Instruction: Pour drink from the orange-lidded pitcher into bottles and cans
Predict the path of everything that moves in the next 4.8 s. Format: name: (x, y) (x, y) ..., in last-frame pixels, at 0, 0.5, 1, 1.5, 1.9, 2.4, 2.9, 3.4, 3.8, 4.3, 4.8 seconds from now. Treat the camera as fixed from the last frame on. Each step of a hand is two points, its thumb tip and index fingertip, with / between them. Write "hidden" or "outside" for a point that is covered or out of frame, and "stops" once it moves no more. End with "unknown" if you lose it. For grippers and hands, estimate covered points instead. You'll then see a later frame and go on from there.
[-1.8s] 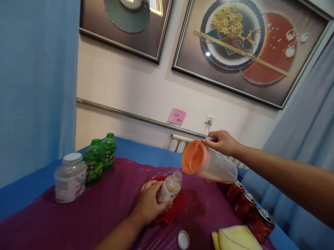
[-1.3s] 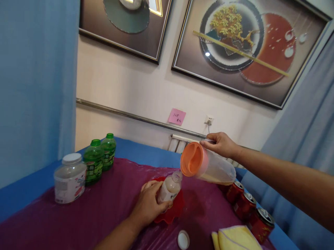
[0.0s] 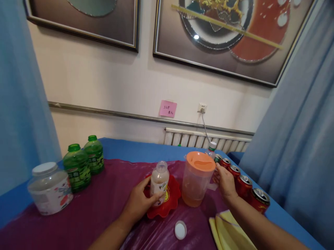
orange-lidded pitcher: (197, 180) (202, 172) stops
clear bottle with white and yellow label: (159, 183) (159, 183) (159, 183) (160, 185) (161, 189) (163, 191) (163, 190) (164, 193) stops
white bottle cap: (181, 230) (181, 230) (179, 232) (172, 171) (171, 176) (173, 179) (175, 180) (176, 183) (178, 184) (179, 181) (176, 183)
left hand: (161, 192)/(158, 177) (161, 191)/(158, 177) (161, 192)/(157, 178) (162, 195)/(159, 178) (162, 201)/(162, 182) (165, 205)/(164, 183) (164, 206)/(164, 184) (165, 209)/(165, 187) stops
right hand: (216, 164)/(217, 174) (211, 205)/(207, 197) (182, 246)/(172, 223) (171, 179)/(177, 171) (170, 183)/(171, 170) (172, 186)/(174, 173) (175, 186)/(176, 173) (172, 193)/(176, 176) (170, 192)/(175, 170) (174, 187)/(172, 176) (172, 193)/(173, 174)

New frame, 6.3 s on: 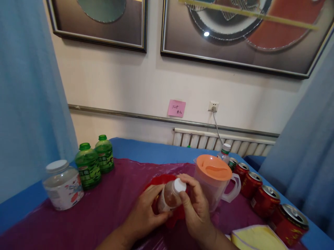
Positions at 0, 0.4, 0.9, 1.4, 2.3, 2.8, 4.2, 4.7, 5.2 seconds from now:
clear bottle with white and yellow label: (169, 197) (168, 195) (170, 194) (185, 213) (232, 168) (228, 164) (233, 170) stops
white bottle cap: (180, 185) (180, 184) (181, 183) (207, 177) (240, 152) (234, 153) (236, 157) stops
clear bottle with white and pink label: (64, 187) (64, 187) (64, 187) (64, 187) (64, 187) (64, 187) (64, 187) (64, 187) (55, 188)
white bottle cap: (56, 165) (56, 165) (56, 165) (56, 165) (56, 165) (56, 165) (56, 165) (56, 165) (44, 167)
left hand: (170, 212)/(171, 190) (170, 210)/(171, 187) (173, 211)/(172, 188) (154, 190)/(157, 175) (156, 182)/(156, 176) (157, 183)/(158, 178) (126, 168)/(126, 163) (63, 192)/(16, 191) (77, 185)/(57, 191)
right hand: (183, 193)/(182, 180) (183, 195)/(184, 177) (174, 195)/(185, 172) (202, 178)/(198, 175) (233, 152)/(234, 154) (229, 153)/(228, 150) unknown

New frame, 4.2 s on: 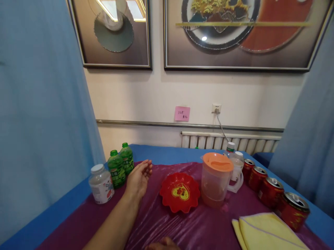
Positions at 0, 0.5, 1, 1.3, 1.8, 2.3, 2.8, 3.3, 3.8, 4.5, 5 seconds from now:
clear bottle with white and pink label: (101, 185) (101, 185) (100, 181) (154, 163) (172, 176) (174, 179) (174, 179) (175, 179) (175, 179) (171, 175) (174, 176)
white bottle cap: (97, 168) (97, 168) (93, 166) (157, 149) (189, 177) (193, 182) (193, 181) (192, 182) (195, 185) (204, 227) (204, 225)
left hand: (148, 165)/(147, 162) (107, 184)/(79, 183) (115, 179)/(102, 184) (160, 170)/(151, 159) (169, 180)/(169, 169) (171, 181)/(173, 171) (172, 183)/(173, 171) (173, 182)/(173, 170) (175, 183)/(171, 168) stops

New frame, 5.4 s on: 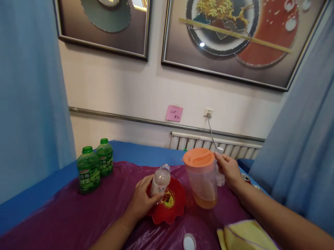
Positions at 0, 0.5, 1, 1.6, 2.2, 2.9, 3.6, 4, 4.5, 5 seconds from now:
orange-lidded pitcher: (201, 178) (198, 165) (194, 164) (191, 161) stops
clear bottle with white and pink label: (160, 183) (161, 185) (163, 187) (162, 188) (163, 188) stops
left hand: (161, 193)/(157, 176) (162, 195)/(158, 178) (163, 199)/(160, 179) (164, 200)/(161, 180) (164, 201)/(161, 180) (165, 202)/(162, 181) (165, 202)/(161, 181) (164, 202)/(161, 180) (164, 202)/(161, 181) (166, 205)/(163, 182)
right hand: (216, 153)/(221, 165) (198, 138)/(211, 144) (190, 137)/(204, 141) (186, 137)/(200, 140) stops

